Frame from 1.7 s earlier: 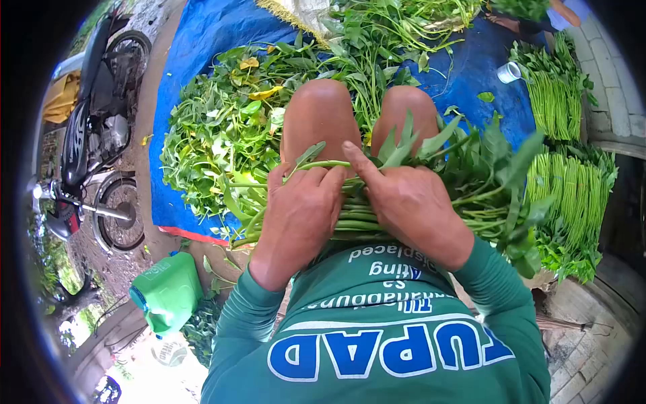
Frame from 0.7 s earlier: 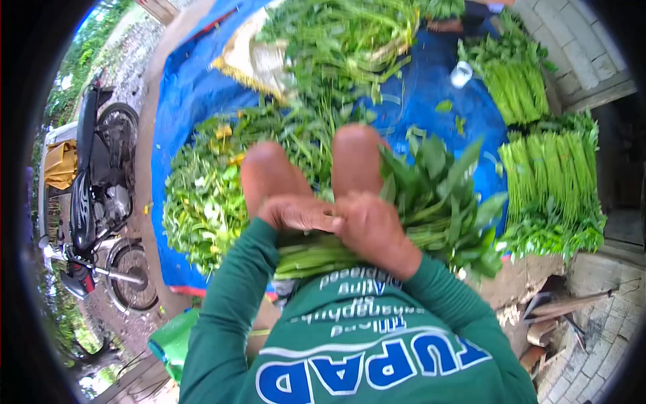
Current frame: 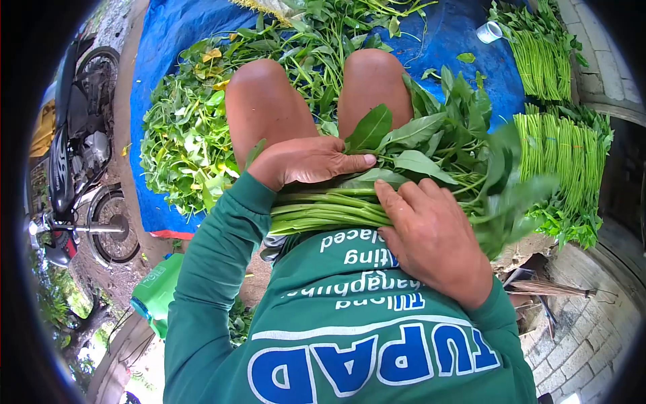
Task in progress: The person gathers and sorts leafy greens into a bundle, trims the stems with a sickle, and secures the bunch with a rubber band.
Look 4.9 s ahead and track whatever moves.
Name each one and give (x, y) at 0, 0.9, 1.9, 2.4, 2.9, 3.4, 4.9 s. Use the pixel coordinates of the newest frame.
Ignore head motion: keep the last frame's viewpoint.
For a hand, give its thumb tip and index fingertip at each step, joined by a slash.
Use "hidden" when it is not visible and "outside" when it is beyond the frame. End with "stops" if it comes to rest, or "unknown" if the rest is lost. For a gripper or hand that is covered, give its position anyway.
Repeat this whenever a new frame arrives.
bunch of leafy green stems: (384, 192) (384, 183) (362, 142) (358, 167) (361, 153) (373, 159) (380, 165)
left hand: (386, 160)/(360, 176) (378, 153)/(374, 167) (352, 124)/(354, 107) (340, 141)/(366, 96) (337, 150)/(348, 110) (325, 172)/(340, 123) (359, 200)/(355, 144)
right hand: (391, 234)/(385, 191) (395, 212)/(382, 186) (380, 191)/(374, 171) (386, 226)/(371, 212) (361, 156)/(344, 109) (400, 156)/(381, 120) (445, 191)/(442, 175)

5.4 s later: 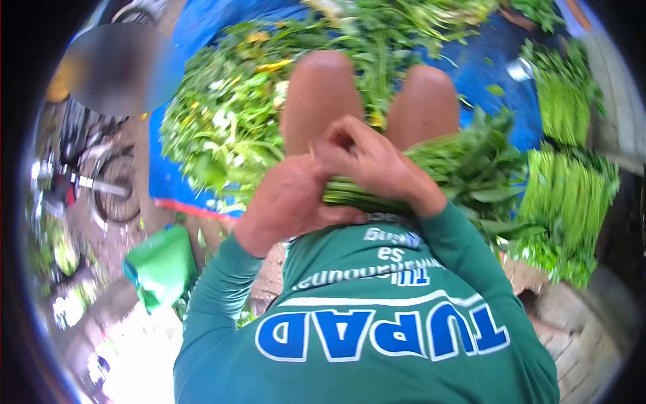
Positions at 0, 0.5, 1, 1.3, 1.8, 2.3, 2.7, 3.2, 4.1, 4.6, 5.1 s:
bunch of leafy green stems: (389, 187) (353, 177) (356, 145) (384, 113) hidden (375, 202) (386, 197) (391, 194) (381, 197) (378, 198) (376, 194)
left hand: (354, 213)/(349, 170) (288, 198)/(287, 163) (286, 138)/(298, 96) (364, 198)/(356, 160) unknown
right hand: (311, 162)/(325, 138) (328, 211)/(323, 157) (344, 155)/(337, 113) (366, 125)/(366, 62) unknown

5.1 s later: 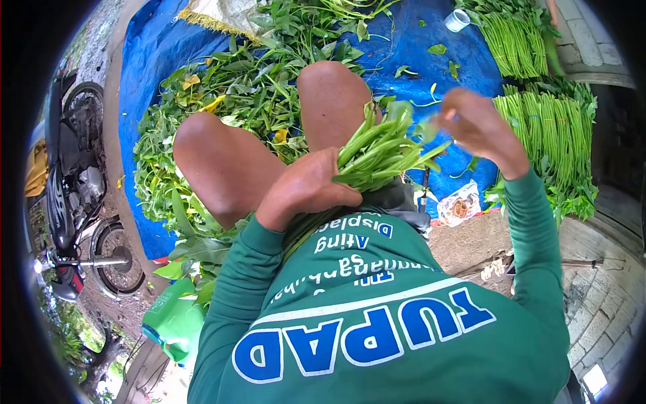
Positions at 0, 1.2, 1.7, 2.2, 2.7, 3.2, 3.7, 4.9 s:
bunch of leafy green stems: (323, 207) (292, 173) (262, 180) (247, 170) (227, 174) (233, 166) (224, 182) (196, 200)
left hand: (354, 202)/(355, 169) (293, 165)/(319, 142) (283, 140)/(301, 114) (265, 127)/(275, 106) (226, 117)/(253, 98) (228, 102)/(256, 85) (216, 142)/(239, 97) (195, 194)/(245, 128)
right hand: (437, 126)/(435, 109) (299, 114)/(291, 81) (292, 66)/(279, 46) (278, 46)/(285, 46) (266, 51)/(277, 65) (264, 61)/(252, 65) (234, 51)/(246, 71) (123, 104)/outside

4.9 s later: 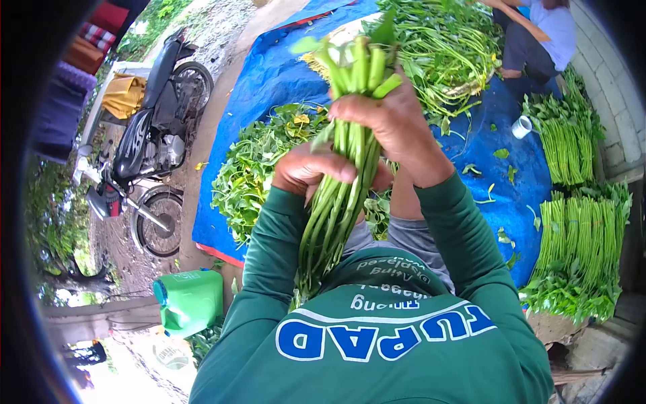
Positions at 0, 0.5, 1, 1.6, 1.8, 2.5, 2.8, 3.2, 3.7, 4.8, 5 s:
bunch of leafy green stems: (341, 177) (288, 192) (150, 181) (327, 238) (326, 230) (298, 220) (286, 232) (282, 238) (266, 243) (359, 215) (356, 220)
sickle with red-tipped handle: (494, 239) (494, 239) (494, 239) (494, 239) (493, 259) (420, 131) (311, 165) (282, 176) (279, 170) (486, 219) (486, 219)
left hand: (347, 171)/(375, 158) (342, 162)/(328, 123) (90, 160)/(91, 138) (330, 222)/(330, 200) (341, 214)/(339, 196) (315, 221)/(319, 199) (306, 214)/(312, 200) (301, 219)/(305, 201) (282, 220)/(287, 194) (400, 206)/(416, 175) (392, 201)/(406, 188)
right hand: (337, 108)/(349, 58) (273, 70)/(281, 47) (397, 84)/(386, 68) (469, 284)/(471, 291) (450, 288)/(457, 291) (458, 182)/(455, 169) (384, 191)/(385, 171) (376, 196)/(376, 176) (374, 184)/(366, 168) (433, 181)/(442, 142) (388, 163)/(382, 125)

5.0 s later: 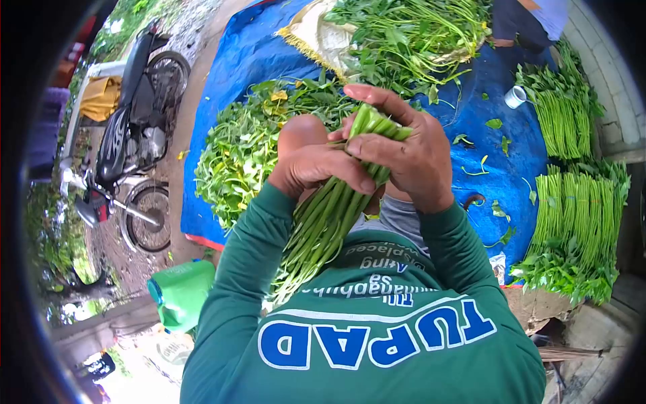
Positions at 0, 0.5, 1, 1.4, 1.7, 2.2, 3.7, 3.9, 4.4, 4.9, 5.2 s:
bunch of leafy green stems: (328, 212) (285, 205) (238, 234) (270, 227) (302, 220) (307, 208) (278, 213) (363, 221) (398, 223) (405, 224) (402, 220)
left hand: (368, 187)/(387, 169) (325, 185)/(333, 153) (242, 232)/(267, 189) (261, 209)/(295, 183) (303, 186)/(334, 168) (321, 180)/(341, 163) (278, 190)/(279, 165) (384, 212)/(384, 181) (416, 214)/(412, 204) (415, 231)/(416, 221) (413, 235)/(419, 220)
right hand: (360, 144)/(352, 98) (332, 123)/(329, 64) (402, 61)/(380, 55) (358, 150)/(360, 119) (345, 149)/(347, 142) (346, 137)/(359, 123) (499, 267)/(504, 262) (487, 277)/(488, 276) (490, 276)/(489, 277) (516, 272)/(517, 268) (440, 239)/(434, 205)

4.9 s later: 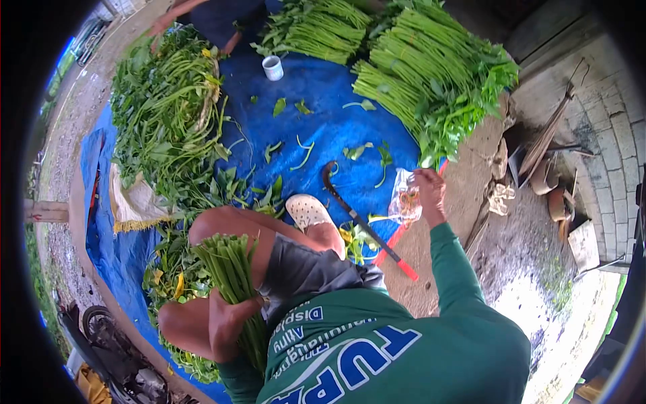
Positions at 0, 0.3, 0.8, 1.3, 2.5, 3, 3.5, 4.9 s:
bunch of leafy green stems: (244, 308) (234, 314) (230, 303) (232, 304) (242, 301) (215, 318) (237, 333) (234, 328)
yellow rubber band: hidden hidden hidden hidden (209, 244) (219, 296) (237, 320) (232, 294)
left hand: (256, 303)/(251, 295) (251, 313)/(245, 297) (250, 302)/(211, 261) (191, 255)/(222, 249) (201, 255)/(221, 278) (187, 300)/(189, 283) (173, 285)/(201, 285) (231, 317)/(224, 302)
right hand: (414, 176)/(412, 171) (263, 297)/(245, 272) (207, 287)/(200, 266) (215, 294)/(200, 265) (263, 251)/(238, 250) (226, 294)/(224, 279) (229, 256)/(229, 280) (218, 248)/(209, 247)

